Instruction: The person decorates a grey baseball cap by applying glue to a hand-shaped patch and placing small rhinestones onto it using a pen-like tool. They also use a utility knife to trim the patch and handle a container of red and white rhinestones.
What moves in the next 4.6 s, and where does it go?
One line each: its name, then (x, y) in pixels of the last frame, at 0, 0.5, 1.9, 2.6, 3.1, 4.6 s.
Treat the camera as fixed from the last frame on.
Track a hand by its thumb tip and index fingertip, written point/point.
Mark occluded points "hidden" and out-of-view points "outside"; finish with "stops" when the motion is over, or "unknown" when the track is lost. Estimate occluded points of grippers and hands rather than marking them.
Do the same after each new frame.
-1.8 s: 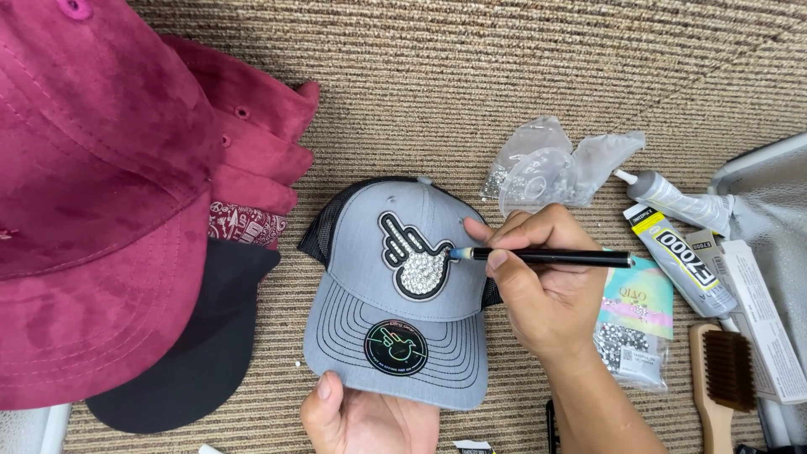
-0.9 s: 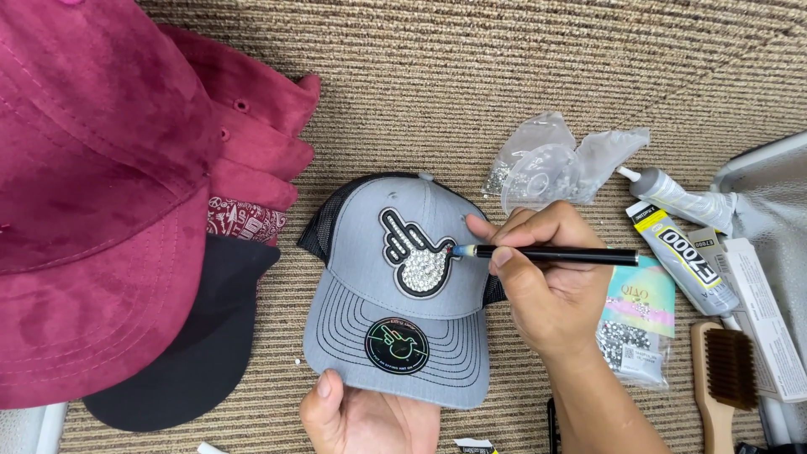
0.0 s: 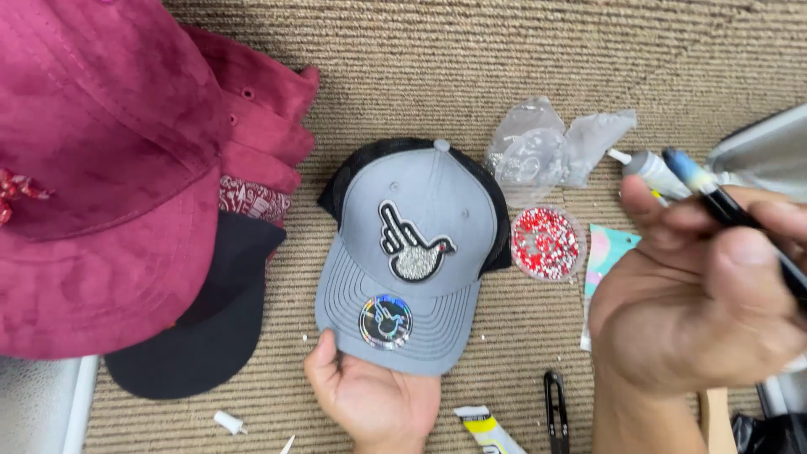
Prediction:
black rhinestone picker pen with blue tip: (746, 230) (618, 430) outside outside outside (605, 452)
left hand: (319, 325)/(343, 265) (335, 334)/(361, 261) (424, 449)/(406, 418) (414, 438)/(405, 440) (410, 431)/(406, 430) (428, 391)/(371, 367)
right hand: (676, 229)/(700, 195) (573, 408)/(579, 397) outside/(598, 440) outside/(583, 437) outside/(577, 432) outside/(577, 420)

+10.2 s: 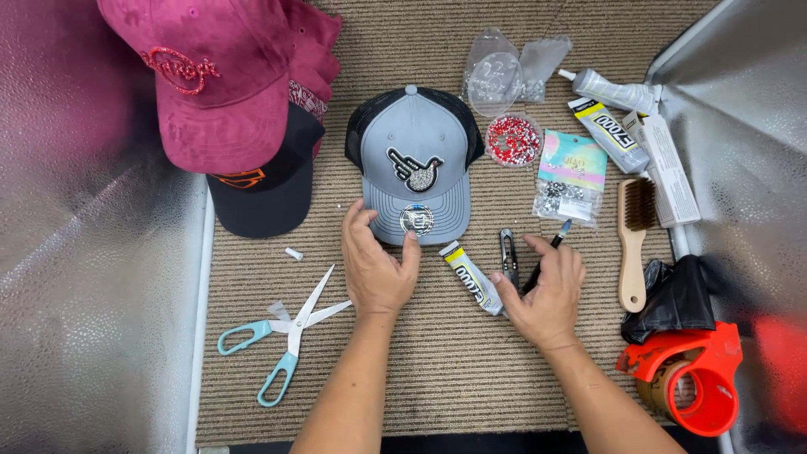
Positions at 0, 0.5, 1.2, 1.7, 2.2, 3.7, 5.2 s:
grey baseball cap with rhinestone patch: (414, 164) (414, 164) (413, 156) (433, 151) (412, 182) (423, 202) (397, 201)
black rhinestone picker pen with blue tip: (546, 257) (557, 283) stops
left hand: (407, 234)/(376, 215) (394, 236)/(378, 229) (401, 212)/(403, 220) (398, 242)/(399, 215) (420, 297)/(400, 230) (396, 306)/(400, 255) (406, 299)/(390, 255)
right hand: (499, 274)/(530, 241) (515, 302)/(531, 279) (531, 300)/(550, 286) (529, 304)/(550, 286) stops

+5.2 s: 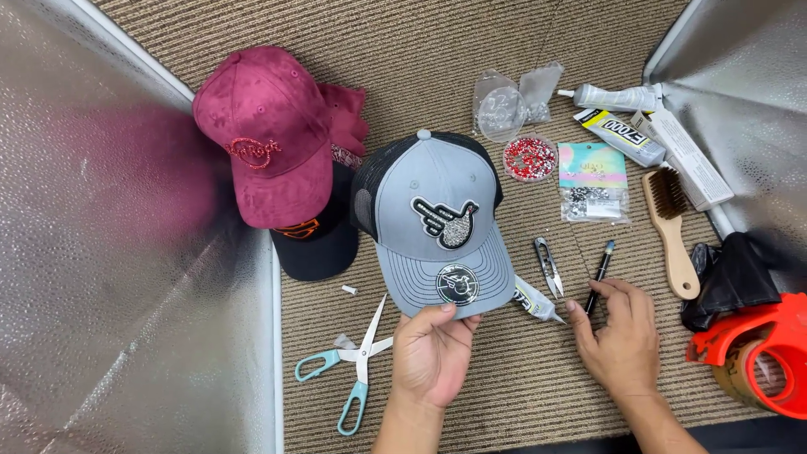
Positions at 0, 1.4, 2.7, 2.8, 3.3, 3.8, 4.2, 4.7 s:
grey baseball cap with rhinestone patch: (432, 223) (442, 250) (477, 248) (475, 247) (459, 235) (465, 238) (446, 212) (451, 205)
left hand: (455, 308)/(434, 272) (501, 332)/(469, 282) (464, 335)/(457, 283) (464, 333)/(456, 284) (448, 296)/(447, 283) (443, 289)/(444, 272) (446, 276)/(429, 252) (442, 265)/(392, 256)

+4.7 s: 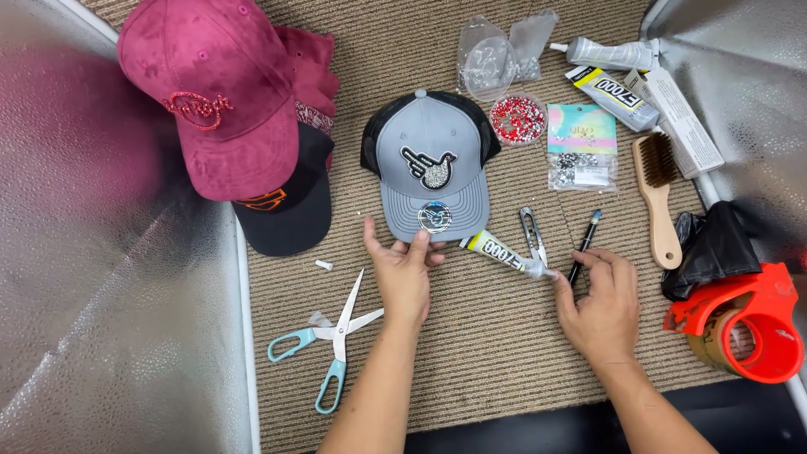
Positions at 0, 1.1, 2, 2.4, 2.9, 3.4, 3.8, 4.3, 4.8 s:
black rhinestone picker pen with blue tip: (584, 248) (576, 236) (559, 242) stops
left hand: (420, 229)/(367, 221) (416, 239)/(396, 199) (431, 228)/(408, 192) (428, 226)/(407, 190) (437, 235)/(408, 194) (447, 236)/(409, 206) stops
right hand: (556, 273)/(577, 259) (566, 269)/(561, 257) (589, 200)/(578, 183) (569, 195)/(571, 176) (567, 194)/(570, 176) stops

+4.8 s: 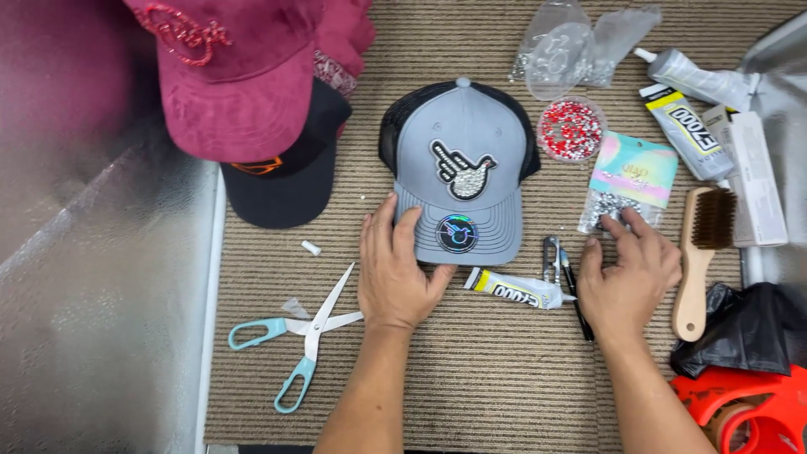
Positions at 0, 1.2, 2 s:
right hand: (595, 242)/(605, 220) (595, 241)/(607, 223) (623, 246)/(625, 247)

